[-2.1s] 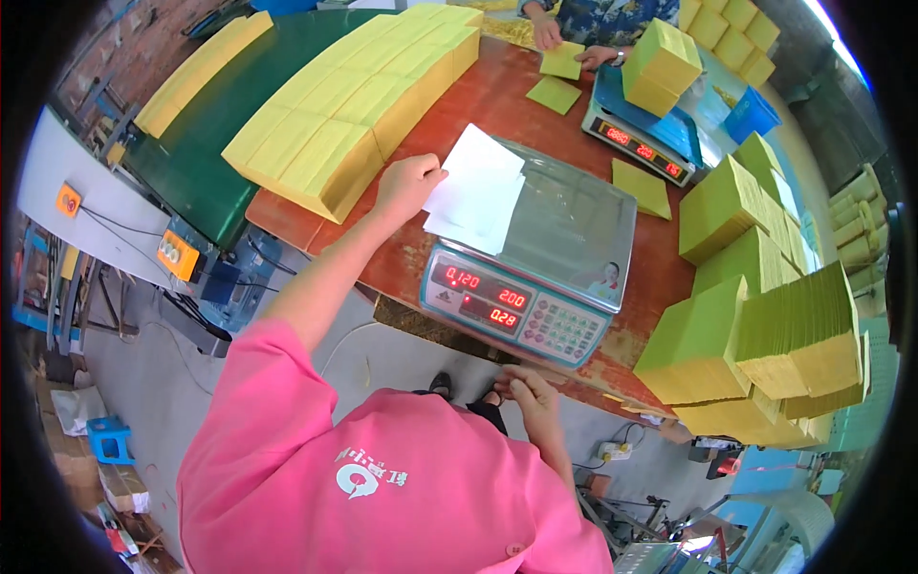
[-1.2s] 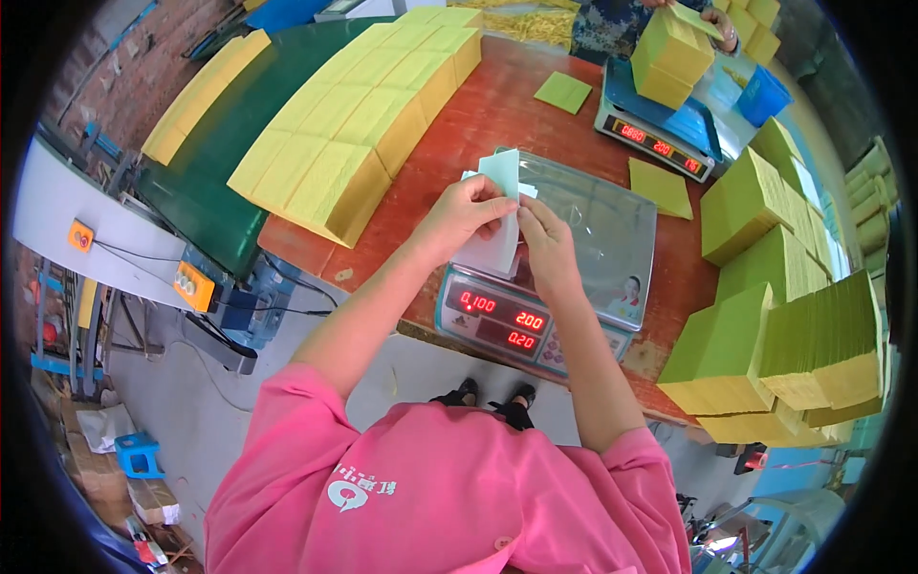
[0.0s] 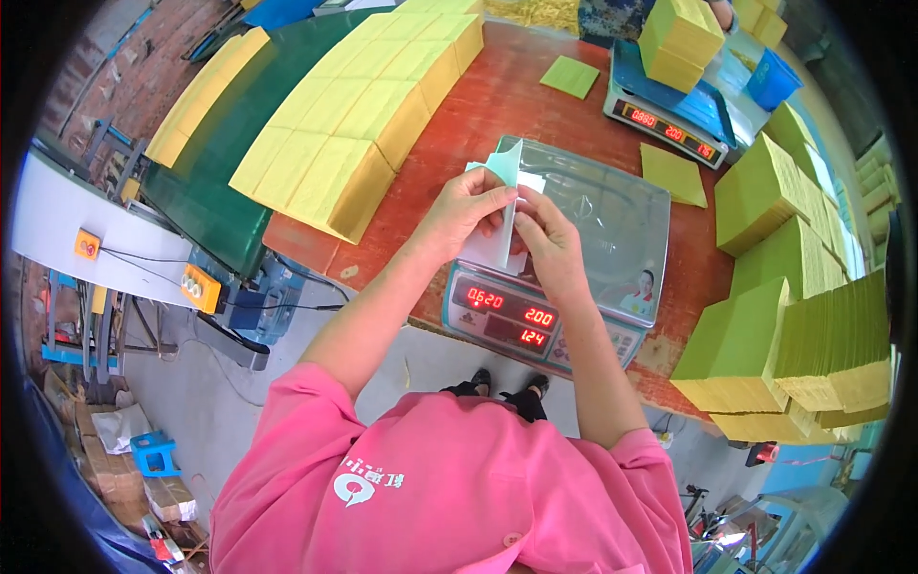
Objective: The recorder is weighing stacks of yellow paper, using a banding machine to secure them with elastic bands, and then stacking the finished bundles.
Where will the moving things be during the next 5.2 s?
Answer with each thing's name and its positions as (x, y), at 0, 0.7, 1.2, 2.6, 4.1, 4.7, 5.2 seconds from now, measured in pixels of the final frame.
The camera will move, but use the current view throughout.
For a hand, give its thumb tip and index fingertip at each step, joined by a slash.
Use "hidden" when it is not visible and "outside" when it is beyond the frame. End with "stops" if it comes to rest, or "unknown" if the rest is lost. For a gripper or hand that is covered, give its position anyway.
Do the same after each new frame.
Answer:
white paper sheet: (503, 194) (499, 196) (501, 184) (505, 183) (508, 194) (467, 198) (563, 273)
white paper sheet: hidden (520, 192) (507, 183) (514, 187) (528, 182) (570, 218) (640, 374)
left hand: (513, 190)/(505, 196) (495, 190)/(499, 193) (497, 190)/(499, 195) (505, 186)/(501, 186) (526, 203)/(510, 189) (423, 203)/(434, 187) (513, 219)/(533, 206)
right hand: (522, 218)/(516, 190) (521, 219)/(518, 192) (503, 202)/(515, 189) (520, 204)/(522, 199) (537, 185)/(522, 193) (597, 220)/(602, 208) (671, 384)/(678, 374)

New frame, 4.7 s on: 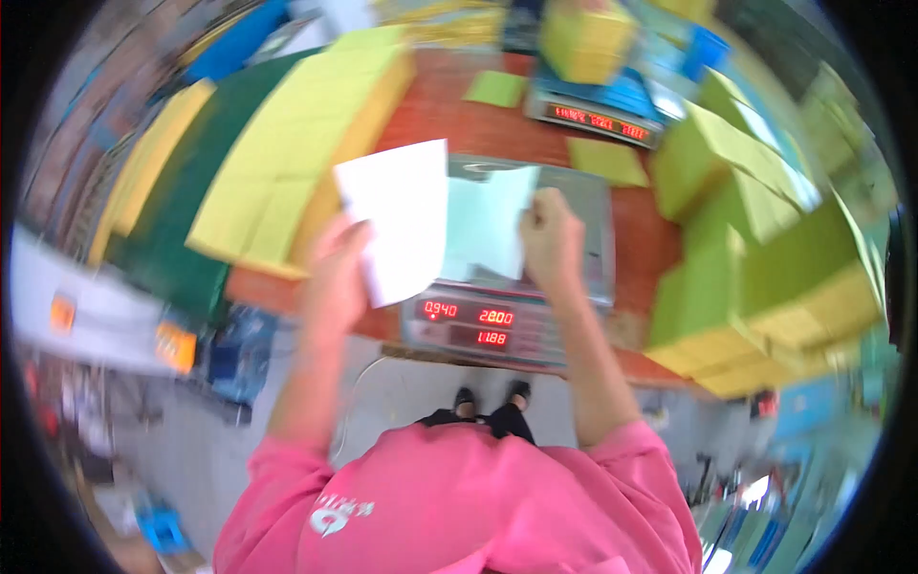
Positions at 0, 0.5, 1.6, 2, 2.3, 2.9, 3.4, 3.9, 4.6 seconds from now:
white paper sheet: (399, 218) (494, 264) (828, 202) (846, 234) (841, 228) (842, 177) hidden hidden hidden
white paper sheet: (502, 218) (606, 348) (660, 432) (747, 409) (706, 364) (728, 342) (740, 393) outside outside
stack of yellow paper: (809, 280) (809, 280) (809, 280) (806, 277) (790, 262) (801, 227) (778, 205) (687, 536) (673, 552)
left hand: (359, 230)/(367, 214) (433, 223)/(449, 207) (839, 191)/(835, 182) (857, 246)/(849, 218) (846, 231)/(838, 209) (840, 184)/(834, 169) (720, 94)/(724, 91) (703, 504)/(704, 506) (709, 529)/(701, 532)
right hand: (529, 214)/(531, 201) (640, 351)/(645, 340) (681, 433)/(680, 428) (759, 394)/(765, 346) (745, 365)/(752, 334) (760, 340)/(761, 304) (780, 388)/(798, 331) outside outside

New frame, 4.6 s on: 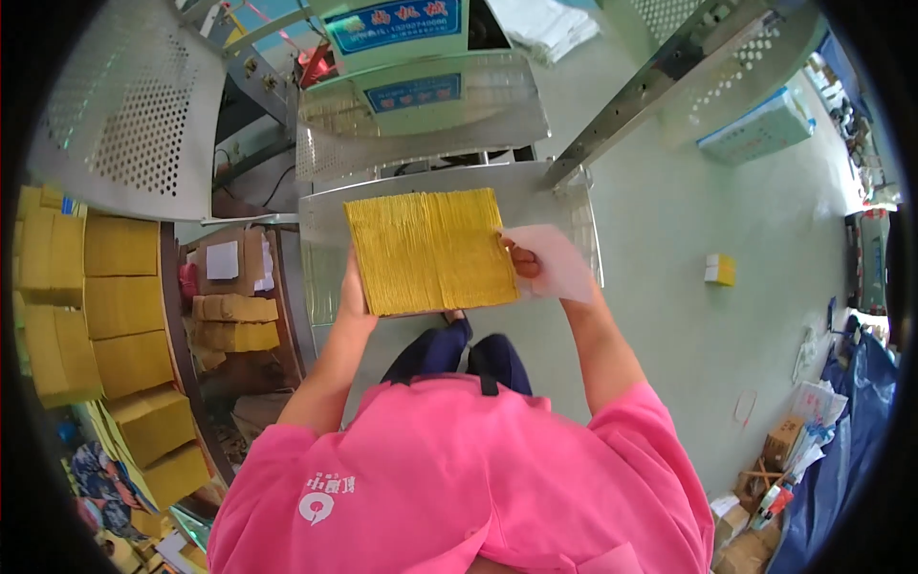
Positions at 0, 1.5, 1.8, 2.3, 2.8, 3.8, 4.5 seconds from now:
stack of yellow paper: (430, 253) (428, 273) (428, 269) (434, 260) (478, 200) (507, 165) (517, 167)
left hand: (352, 244)/(379, 232) (335, 261)/(364, 257) (333, 254)/(363, 253) (355, 252)/(368, 244) (440, 249)/(408, 200) (465, 227)/(423, 164) (450, 228)/(429, 162)
right hand: (515, 247)/(504, 242) (518, 236)/(508, 230) (525, 228)/(510, 227) (512, 218)/(496, 209) (554, 182)/(552, 170) (472, 170)/(465, 116) (438, 184)/(424, 126)

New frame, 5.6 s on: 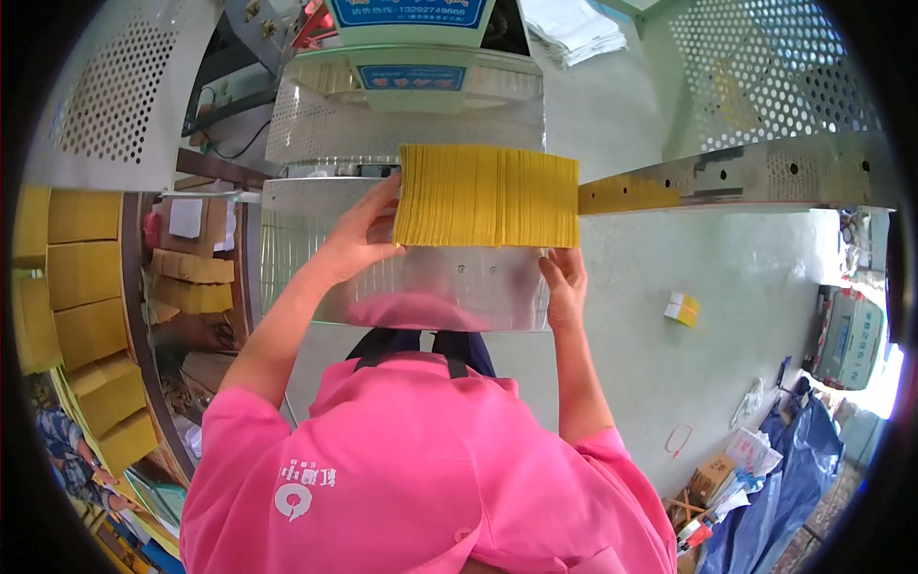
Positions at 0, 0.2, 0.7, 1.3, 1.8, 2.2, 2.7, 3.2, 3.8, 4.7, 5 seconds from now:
stack of yellow paper: (488, 197) (492, 195) (445, 235) (445, 235) (448, 233) (456, 229) (456, 174) (462, 174) (468, 170) (429, 217) (443, 219)
left hand: (401, 253)/(403, 181) (412, 245)/(411, 174) (371, 230)/(380, 231) (359, 226)/(382, 221) (361, 225)/(382, 216) (373, 213)/(401, 204) (384, 154)/(399, 139) (398, 165)/(410, 154) (418, 160)/(422, 148) (345, 209)/(348, 193) (370, 213)/(376, 194)
right hand: (552, 258)/(566, 229) (537, 253)/(546, 228) (521, 245)/(523, 242) (544, 237)/(527, 222) (538, 231)/(525, 208) (537, 231)/(525, 208) (538, 178)/(525, 157) (529, 184)/(525, 158) (525, 180)/(521, 157) (518, 228)/(513, 229) (520, 225)/(519, 221)

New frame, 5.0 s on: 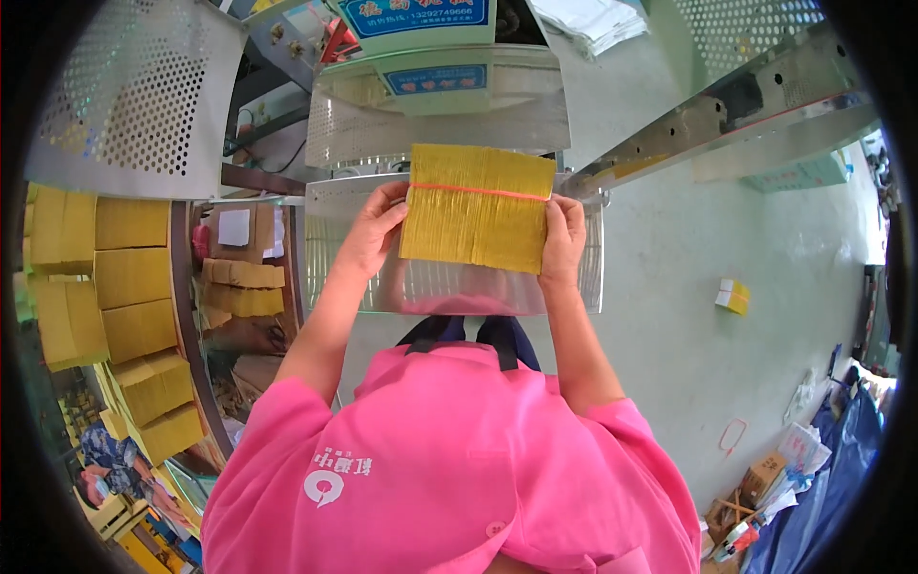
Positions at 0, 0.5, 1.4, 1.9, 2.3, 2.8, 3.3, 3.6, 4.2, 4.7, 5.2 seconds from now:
stack of yellow paper: (476, 208) (479, 208) (577, 345) (694, 402) (733, 362) (726, 346) (710, 330) (708, 330) (724, 325) (735, 322) (735, 322)
left hand: (404, 204)/(410, 188) (407, 208)/(409, 196) (587, 302)/(590, 305) (725, 369)/(718, 373) (764, 332)/(753, 340) (745, 331)/(733, 329) (723, 321)/(711, 316) (720, 293)/(718, 279) (727, 289)/(725, 278) (658, 305)/(641, 296) (673, 388)/(662, 389)
right hand: (550, 207)/(548, 203) (549, 210)/(540, 215) (630, 378)/(626, 370) (713, 431)/(711, 420) (750, 385)/(743, 378) (748, 350)/(743, 346) (728, 327)/(723, 325) (723, 348)/(716, 350) (721, 336)/(715, 336) (733, 373)/(732, 369) (729, 378)/(726, 370)

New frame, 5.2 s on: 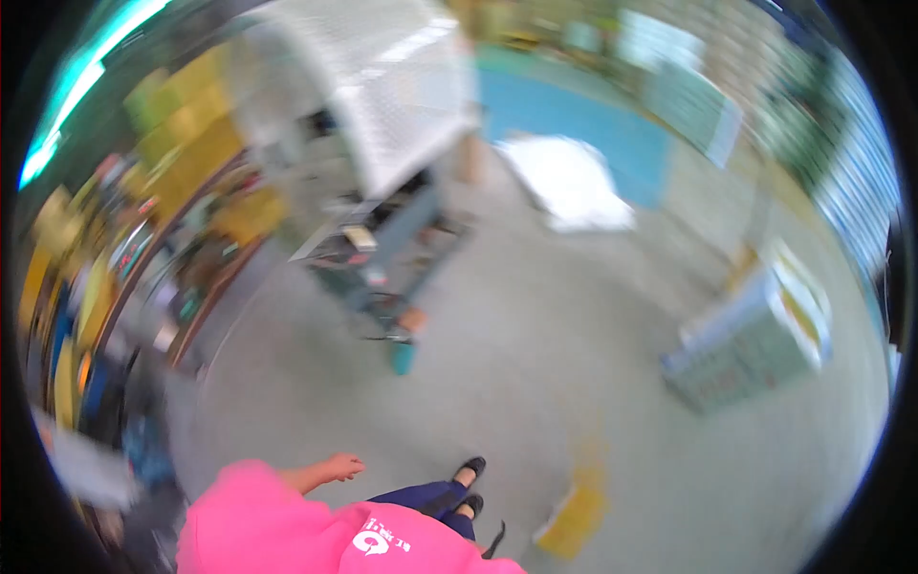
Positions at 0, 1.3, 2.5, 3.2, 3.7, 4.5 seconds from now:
left hand: (363, 467)/(361, 467) (171, 339)/(174, 342) (117, 272)/(108, 275) (111, 266)/(108, 275) stops
right hand: (459, 536)/(463, 526) (264, 302)/(266, 308) (117, 259)/(117, 263) (109, 265)/(109, 268) stops

